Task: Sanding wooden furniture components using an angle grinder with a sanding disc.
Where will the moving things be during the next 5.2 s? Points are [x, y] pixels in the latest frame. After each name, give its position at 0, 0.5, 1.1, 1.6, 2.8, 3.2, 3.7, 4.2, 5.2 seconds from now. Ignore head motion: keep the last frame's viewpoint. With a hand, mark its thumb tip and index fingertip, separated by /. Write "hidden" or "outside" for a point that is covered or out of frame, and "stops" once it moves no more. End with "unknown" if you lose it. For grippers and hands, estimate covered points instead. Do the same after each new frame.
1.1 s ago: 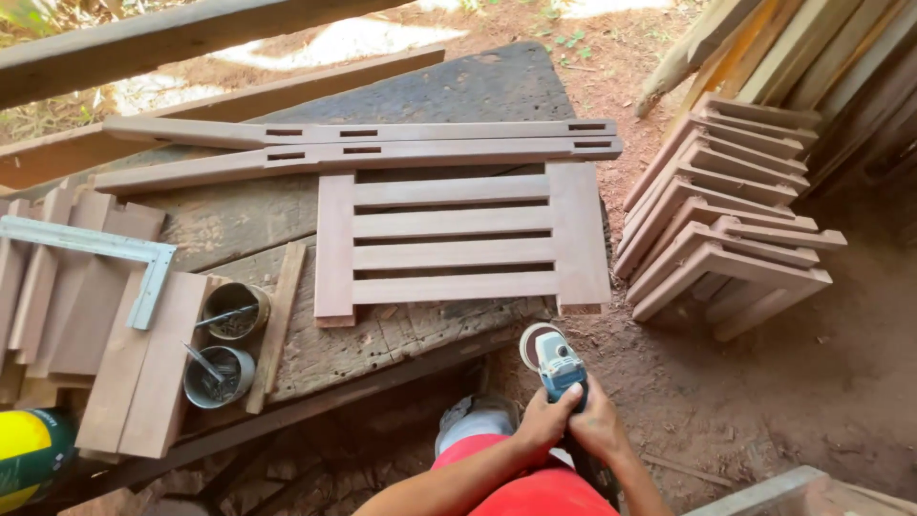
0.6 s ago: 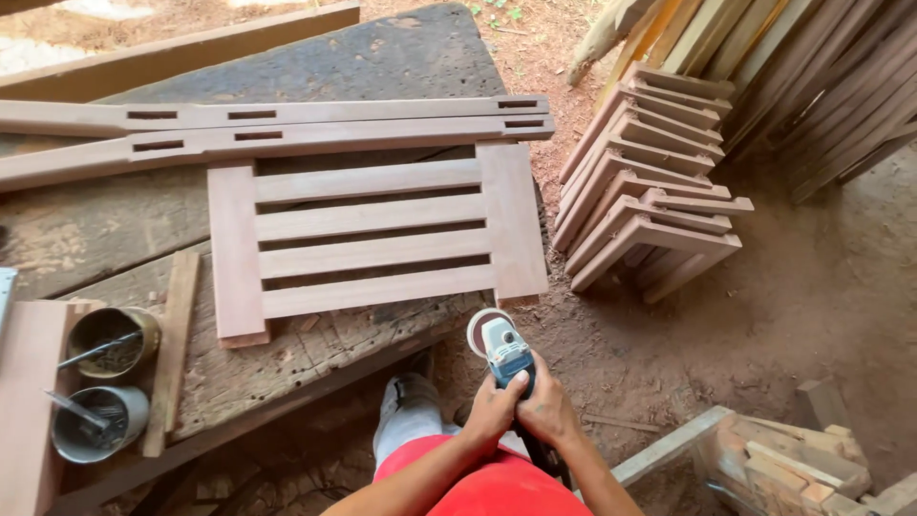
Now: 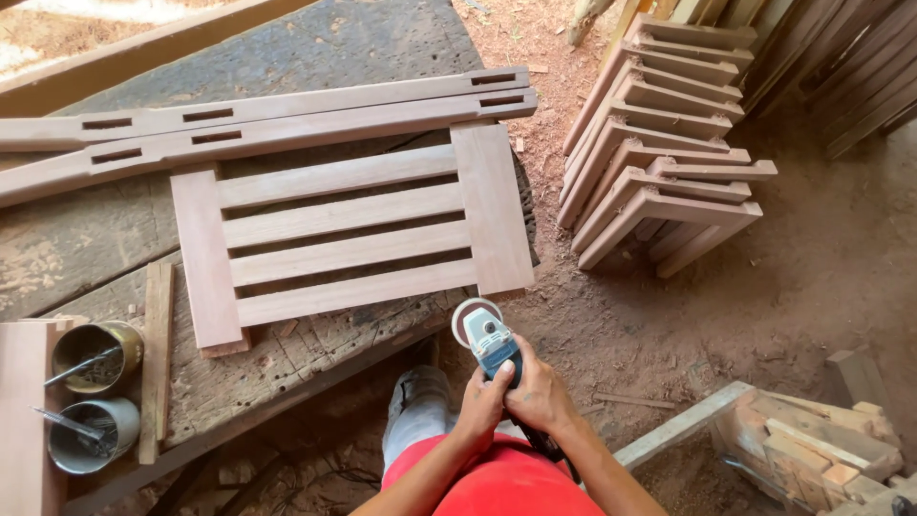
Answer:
blue and silver angle grinder with sanding disc: [496, 351] [502, 349] [519, 350] [536, 343] [500, 355] [505, 358] [528, 349] [558, 343] [508, 353]
left hand: [506, 368]/[513, 365] [513, 367]/[519, 362] [531, 364]/[538, 362] [547, 361]/[553, 357] [513, 372]/[519, 369] [519, 376]/[522, 370] [543, 368]/[541, 365] [587, 358]/[570, 365] [528, 363]/[521, 369]
right hand: [501, 382]/[513, 334] [505, 383]/[519, 332] [530, 380]/[539, 332] [546, 375]/[554, 330] [514, 383]/[517, 337] [512, 390]/[526, 338] [535, 387]/[548, 333] [548, 377]/[567, 338] [519, 386]/[522, 340]

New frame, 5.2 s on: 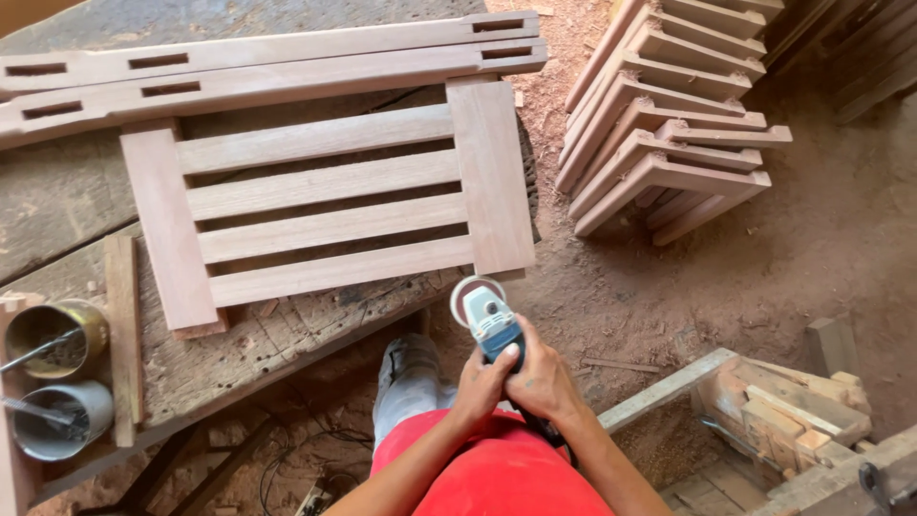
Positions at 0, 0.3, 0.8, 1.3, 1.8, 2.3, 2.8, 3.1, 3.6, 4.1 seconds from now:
blue and silver angle grinder with sanding disc: [496, 331] [503, 328] [550, 320] [501, 330] [522, 322] [594, 329] [633, 299] [645, 336] [666, 353] [618, 378]
left hand: [515, 343]/[508, 346] [516, 350]/[516, 341] [561, 342]/[557, 334] [518, 355]/[519, 344] [536, 347]/[536, 337] [577, 402]/[562, 354] [544, 390]/[561, 347] [549, 410]/[578, 375] unknown
right hand: [506, 367]/[511, 319] [512, 366]/[526, 310] [553, 359]/[571, 308] [506, 370]/[527, 313] [523, 357]/[546, 308] [571, 350]/[590, 336] [610, 303]/[631, 281] [623, 334]/[628, 328] [655, 355]/[671, 335] [667, 407]/[657, 401]

